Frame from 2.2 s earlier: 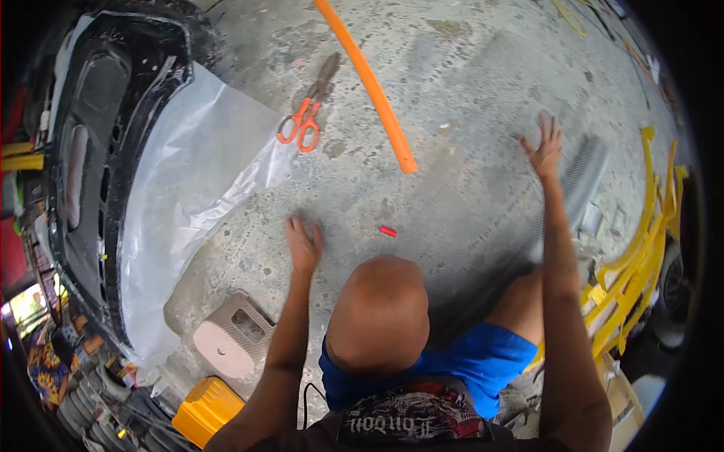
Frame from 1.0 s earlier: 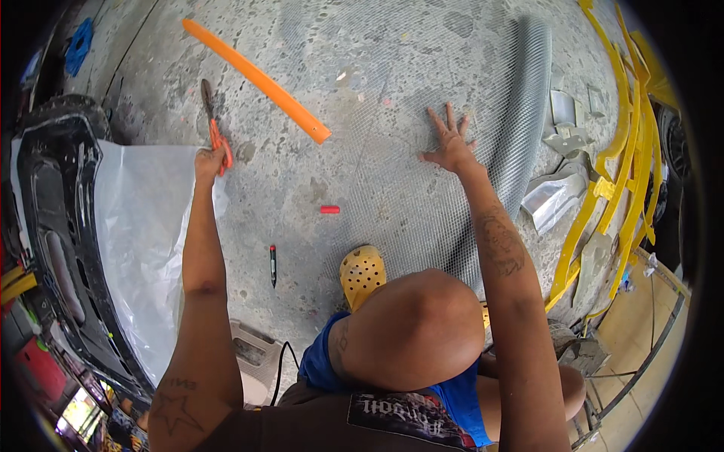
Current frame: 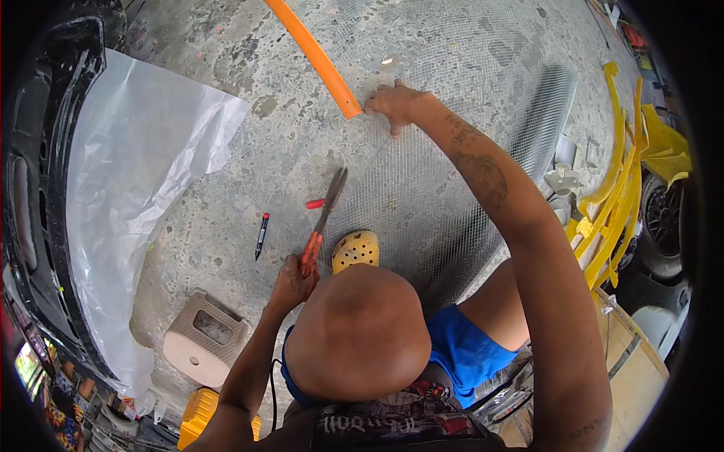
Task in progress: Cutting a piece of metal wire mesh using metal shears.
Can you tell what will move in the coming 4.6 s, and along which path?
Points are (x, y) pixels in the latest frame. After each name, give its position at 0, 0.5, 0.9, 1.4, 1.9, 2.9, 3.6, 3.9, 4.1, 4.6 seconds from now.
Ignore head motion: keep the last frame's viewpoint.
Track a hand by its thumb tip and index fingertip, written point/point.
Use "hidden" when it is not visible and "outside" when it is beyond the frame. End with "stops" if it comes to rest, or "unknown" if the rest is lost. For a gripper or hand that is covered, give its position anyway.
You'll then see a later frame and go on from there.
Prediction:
orange-handled metal shears: (321, 226) (340, 213) (349, 205) (352, 197) (357, 197) (358, 195) (360, 194) stops
roll of metal wire mesh: (447, 158) (451, 160) (448, 170) (446, 170) (446, 179) stops
left hand: (315, 275)/(302, 264) (328, 256)/(320, 233) (335, 246)/(328, 218) (325, 237)/(326, 214) (342, 240)/(330, 220) (333, 233)/(326, 219) (339, 235)/(331, 215) stops

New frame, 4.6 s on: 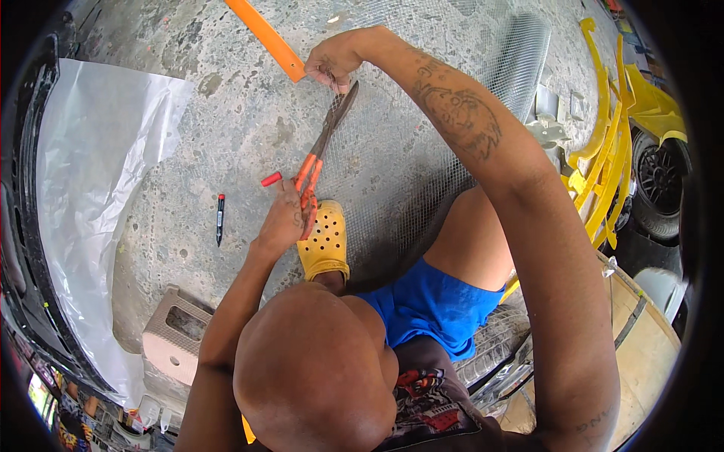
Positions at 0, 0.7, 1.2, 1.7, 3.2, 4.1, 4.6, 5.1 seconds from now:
orange-handled metal shears: (316, 155) (317, 153) (319, 154) (326, 151) (331, 145) (331, 140) (331, 131) (330, 132)
roll of metal wire mesh: (409, 133) (414, 130) (410, 129) (412, 123) (414, 115) (414, 110) stops
left hand: (305, 206)/(294, 184) (305, 204)/(296, 182) (310, 202)/(302, 192) (317, 204)/(309, 187) (322, 197)/(313, 187) (324, 193)/(318, 182) (319, 184)/(314, 171) (319, 184)/(312, 173)

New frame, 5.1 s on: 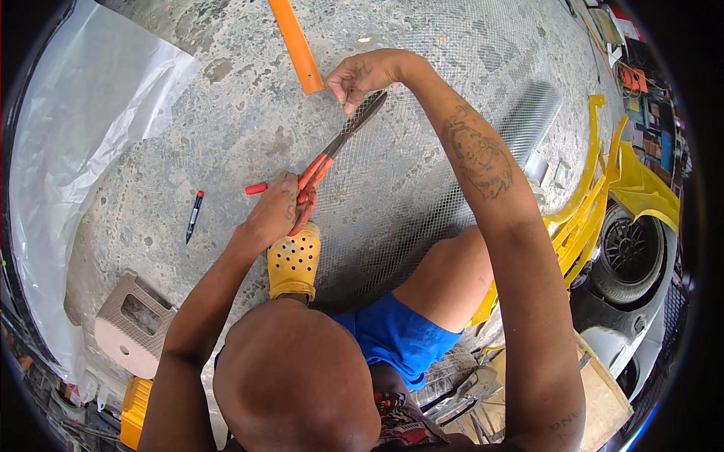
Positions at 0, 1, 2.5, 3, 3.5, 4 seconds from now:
orange-handled metal shears: (327, 155) (341, 145) (348, 133) (353, 129) (356, 118) (358, 123)
roll of metal wire mesh: (421, 153) (421, 151) (423, 146) (423, 145) (422, 141) (438, 113)
left hand: (304, 205)/(300, 192) (315, 195)/(310, 186) (320, 180)/(317, 172) (325, 176)/(322, 167) (322, 160)/(319, 156) (329, 174)/(325, 156)
right hand: (348, 114)/(350, 102) (347, 112)/(351, 99) (349, 106)/(354, 93) (351, 102)/(358, 90) (351, 98)/(357, 87) (368, 114)/(367, 125)

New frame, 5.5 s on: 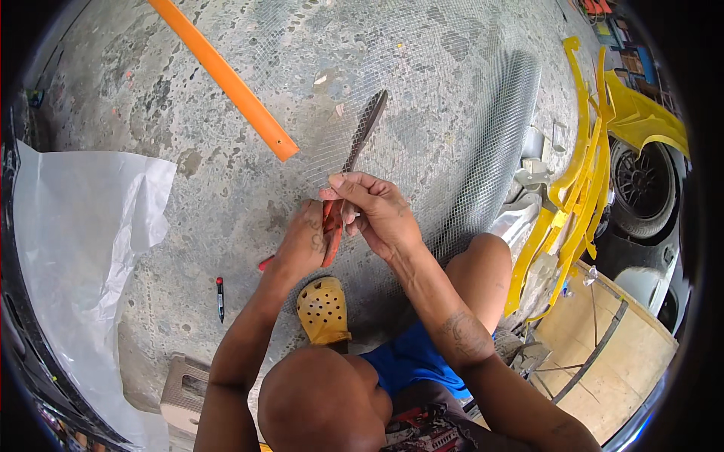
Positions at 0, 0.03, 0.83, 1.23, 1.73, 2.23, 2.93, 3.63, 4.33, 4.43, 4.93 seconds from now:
orange-handled metal shears: (347, 169) (349, 170) (350, 163) (354, 156) (358, 150) (359, 142) (363, 134) (368, 126) (372, 121) (372, 121) (376, 114)
roll of metal wire mesh: (416, 147) (418, 148) (415, 147) (418, 145) (422, 142) (423, 139) (422, 140) (425, 137) (428, 137) stops
left hand: (333, 226)/(332, 213) (335, 227)/(335, 214) (335, 208)/(337, 210) (346, 203)/(350, 204) (346, 199)/(353, 208) (352, 194)/(354, 201) (349, 191)/(352, 200) (356, 187)/(356, 188) (362, 183)/(362, 186) (363, 184)/(362, 189) (365, 177)/(364, 178)

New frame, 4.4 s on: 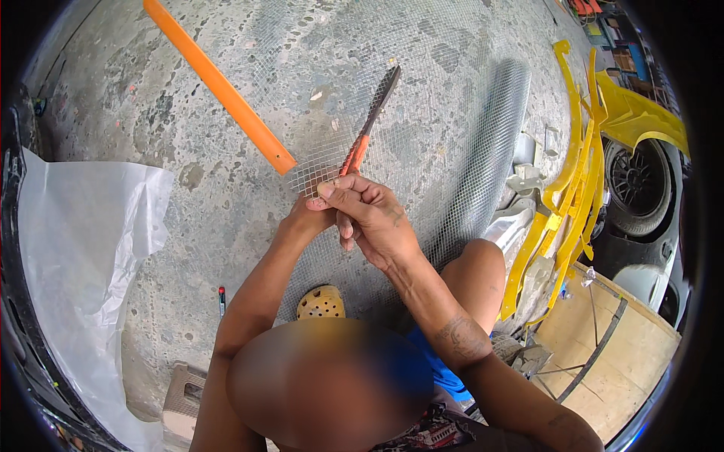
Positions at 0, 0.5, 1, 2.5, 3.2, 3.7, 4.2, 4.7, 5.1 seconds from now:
orange-handled metal shears: (364, 134) (368, 128) (370, 126) (374, 115) (242, 233) (310, 136) (313, 139) (316, 143) (318, 143)
left hand: (356, 196)/(356, 200) (358, 188)/(357, 189) (358, 185)/(358, 176) (362, 162)/(369, 161) (258, 288)/(251, 271) (306, 192)/(287, 192) (308, 192)/(294, 192) (305, 196)/(298, 192) (303, 197)/(292, 191)
right hand: (329, 187)/(329, 190) (328, 187)/(328, 192) (329, 189)/(328, 192) (331, 185)/(329, 188) (328, 198)/(326, 201) (328, 193)/(325, 194) (328, 195)/(324, 194) (363, 154)/(364, 153) (366, 95)/(368, 95)

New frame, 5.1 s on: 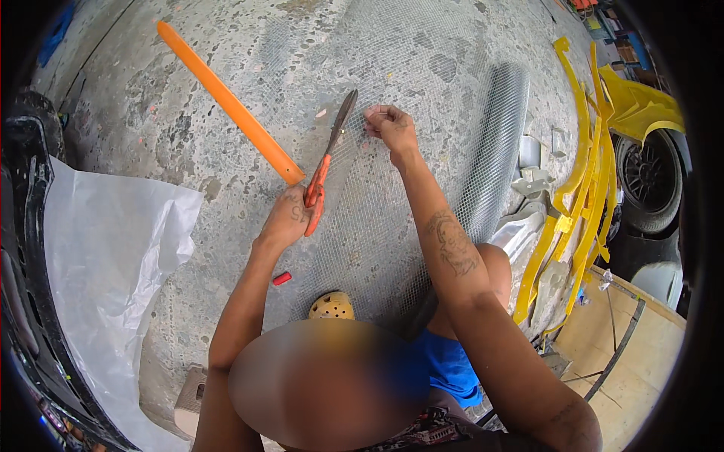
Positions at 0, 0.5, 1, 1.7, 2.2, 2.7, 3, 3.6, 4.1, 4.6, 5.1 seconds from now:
orange-handled metal shears: (327, 157) (311, 158) (334, 160) (336, 157) (339, 155) (342, 154) (341, 149) (340, 141) (339, 141) (340, 145) (333, 140)
left hand: (314, 207)/(304, 202) (308, 211)/(297, 202) (331, 211)/(318, 204) (331, 205)/(323, 202) (337, 202)/(328, 201) (344, 200)/(324, 206) (346, 196)/(325, 197) (345, 192)/(330, 193) (343, 194)/(327, 196) (339, 191)/(324, 197) (324, 186)/(310, 192)
right hand: (369, 110)/(371, 109) (369, 116)/(366, 112) (368, 120)/(365, 115) (368, 119)/(365, 116) (369, 121)/(366, 118) (369, 119)/(367, 116) (368, 119)/(365, 116) (369, 119)/(367, 115) (368, 119)/(366, 115) (367, 119)/(365, 116) (356, 129)/(366, 113)

